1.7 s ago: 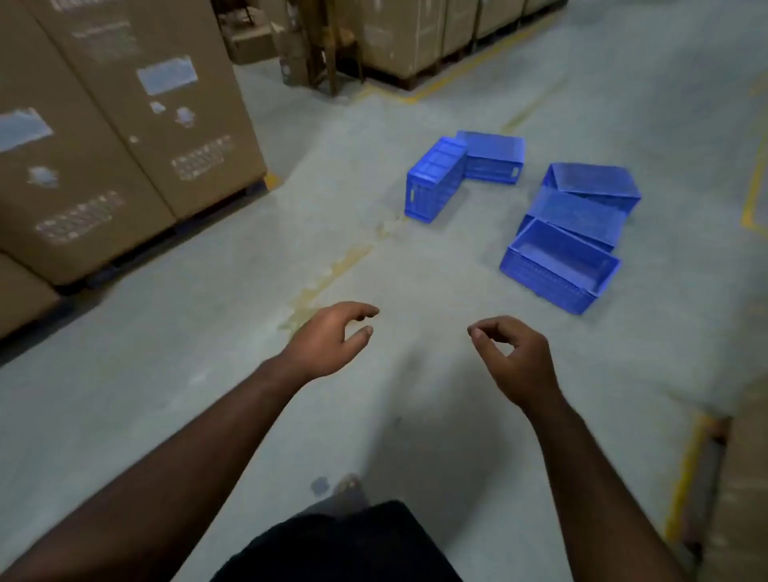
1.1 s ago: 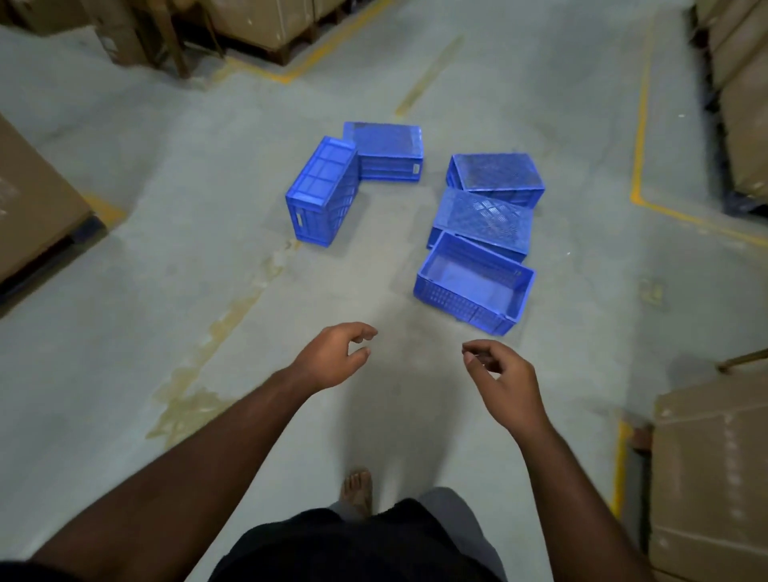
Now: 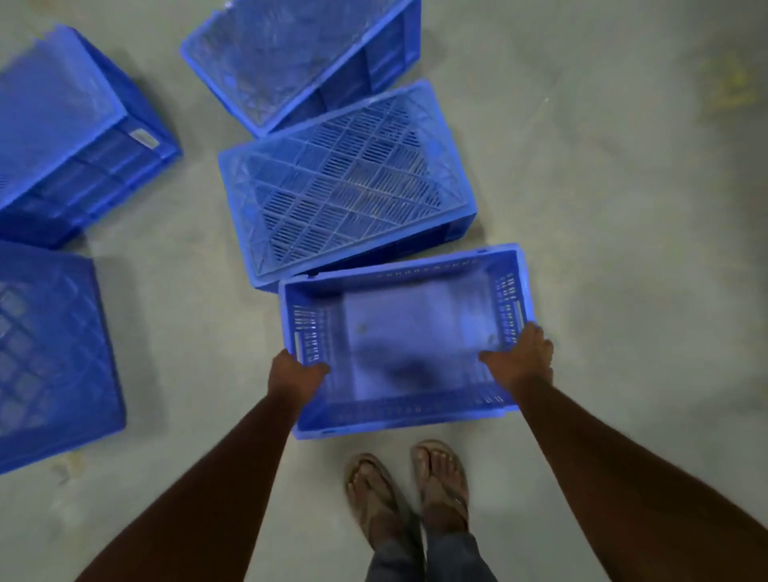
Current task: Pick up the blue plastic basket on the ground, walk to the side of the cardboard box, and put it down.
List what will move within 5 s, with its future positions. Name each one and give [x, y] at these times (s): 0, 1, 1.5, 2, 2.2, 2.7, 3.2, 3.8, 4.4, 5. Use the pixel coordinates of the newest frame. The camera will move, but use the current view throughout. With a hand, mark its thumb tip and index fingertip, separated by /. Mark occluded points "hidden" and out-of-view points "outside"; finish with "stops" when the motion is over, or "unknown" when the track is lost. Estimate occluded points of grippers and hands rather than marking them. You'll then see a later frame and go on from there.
blue plastic basket with solid bottom: [408, 340] [285, 562] hidden hidden hidden hidden hidden hidden outside outside
left hand: [328, 373]/[309, 371] outside unknown
right hand: [477, 357]/[527, 332] outside/[712, 572] unknown

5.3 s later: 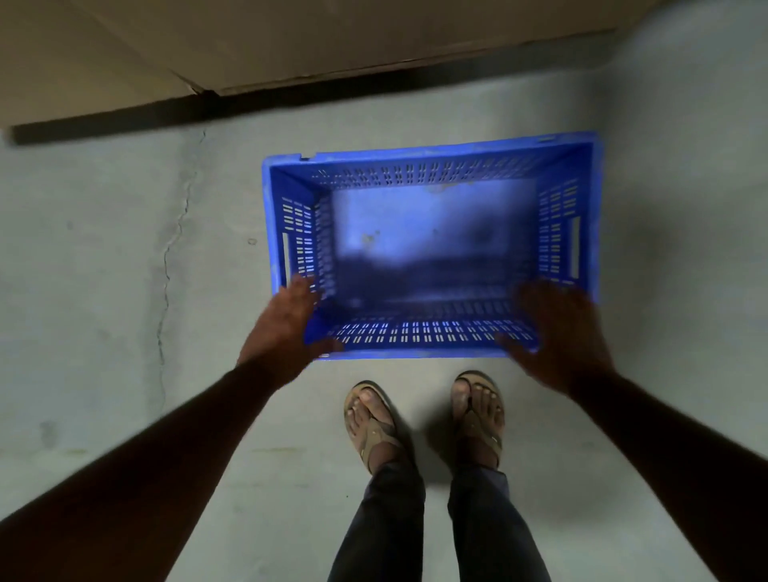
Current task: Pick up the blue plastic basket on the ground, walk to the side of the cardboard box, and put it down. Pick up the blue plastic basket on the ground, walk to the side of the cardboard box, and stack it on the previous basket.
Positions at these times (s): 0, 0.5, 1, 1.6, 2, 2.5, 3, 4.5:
blue plastic basket with solid bottom: [432, 246] [434, 254] [439, 258] [429, 270] [429, 270] [429, 270] [429, 270] hidden
left hand: [335, 341]/[313, 290] [323, 354]/[333, 339] [329, 366]/[338, 347] [381, 564]/[403, 494] unknown
right hand: [506, 331]/[524, 290] [520, 370]/[518, 344] [527, 376]/[521, 350] outside/[628, 548] unknown

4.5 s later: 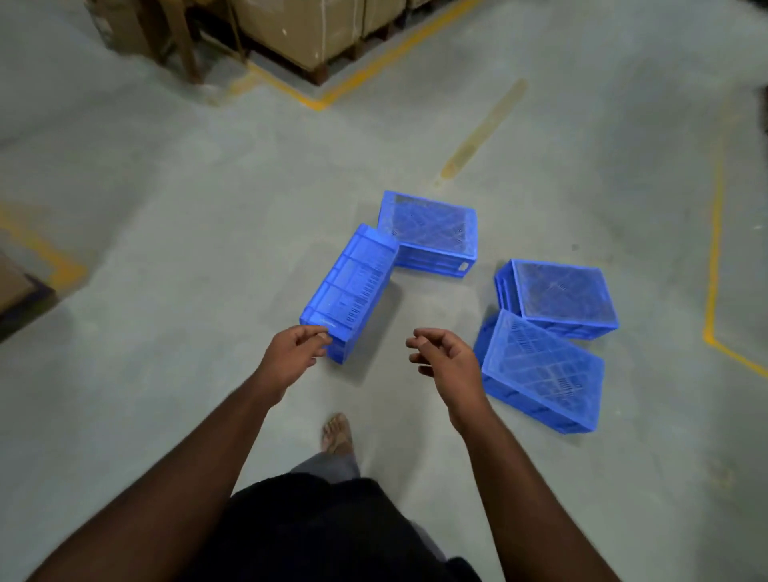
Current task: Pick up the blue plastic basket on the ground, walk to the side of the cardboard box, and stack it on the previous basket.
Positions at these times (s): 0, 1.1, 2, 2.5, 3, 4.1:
blue plastic basket with lattice bottom: [350, 292] [359, 308] [306, 308] [316, 330] [320, 333] [275, 323]
left hand: [327, 337]/[329, 334] [330, 290]/[310, 285] [316, 332]/[312, 328] [335, 362]/[332, 358] [297, 347]/[291, 359] [212, 428]/[208, 418]
right hand: [417, 341]/[415, 336] [350, 252]/[341, 246] [357, 281]/[355, 277] [372, 311]/[369, 308] [346, 282]/[346, 259] [338, 201]/[331, 197]

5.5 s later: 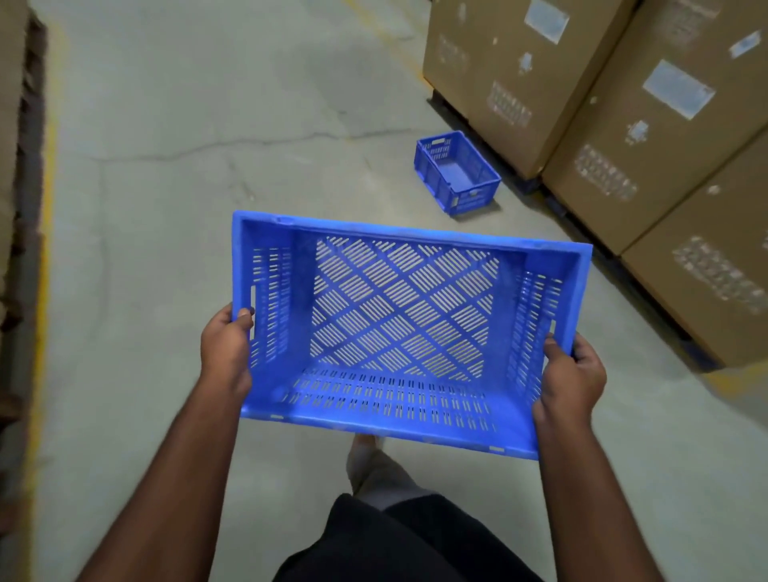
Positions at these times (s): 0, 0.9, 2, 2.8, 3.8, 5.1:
blue plastic basket with lattice bottom: [407, 332] [302, 85] [444, 23] [480, 125] stops
left hand: [250, 313]/[256, 304] [214, 72]/[218, 69] outside [461, 100]/[461, 101] [442, 121]/[443, 123] [439, 119]/[442, 122]
right hand: [545, 339]/[550, 328] [383, 87]/[389, 88] [482, 39]/[482, 51] [500, 151]/[499, 156] [465, 157]/[468, 159] [470, 156]/[471, 157]

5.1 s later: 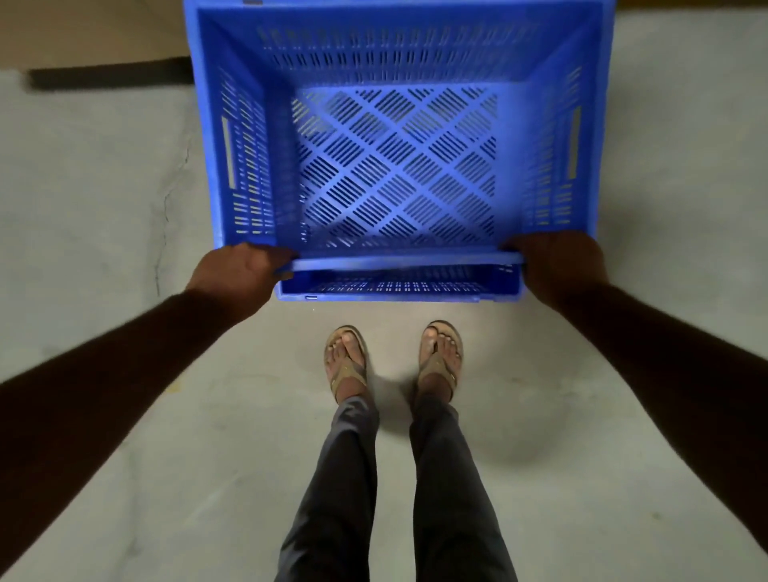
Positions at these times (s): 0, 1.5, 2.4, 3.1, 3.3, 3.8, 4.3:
blue plastic basket with lattice bottom: [398, 144] [409, 176] [404, 175] [398, 193] [402, 201] [409, 229] [410, 229]
left hand: [290, 272]/[294, 252] [289, 294]/[298, 275] [274, 285]/[283, 267] [285, 311]/[298, 290] [283, 319]/[292, 296] [293, 343]/[300, 318] [306, 349]/[311, 323]
right hand: [518, 262]/[505, 247] [490, 296]/[497, 275] [489, 300]/[503, 286] [494, 311]/[503, 293] [485, 328]/[496, 310] [487, 363]/[496, 343] [495, 349]/[505, 328]

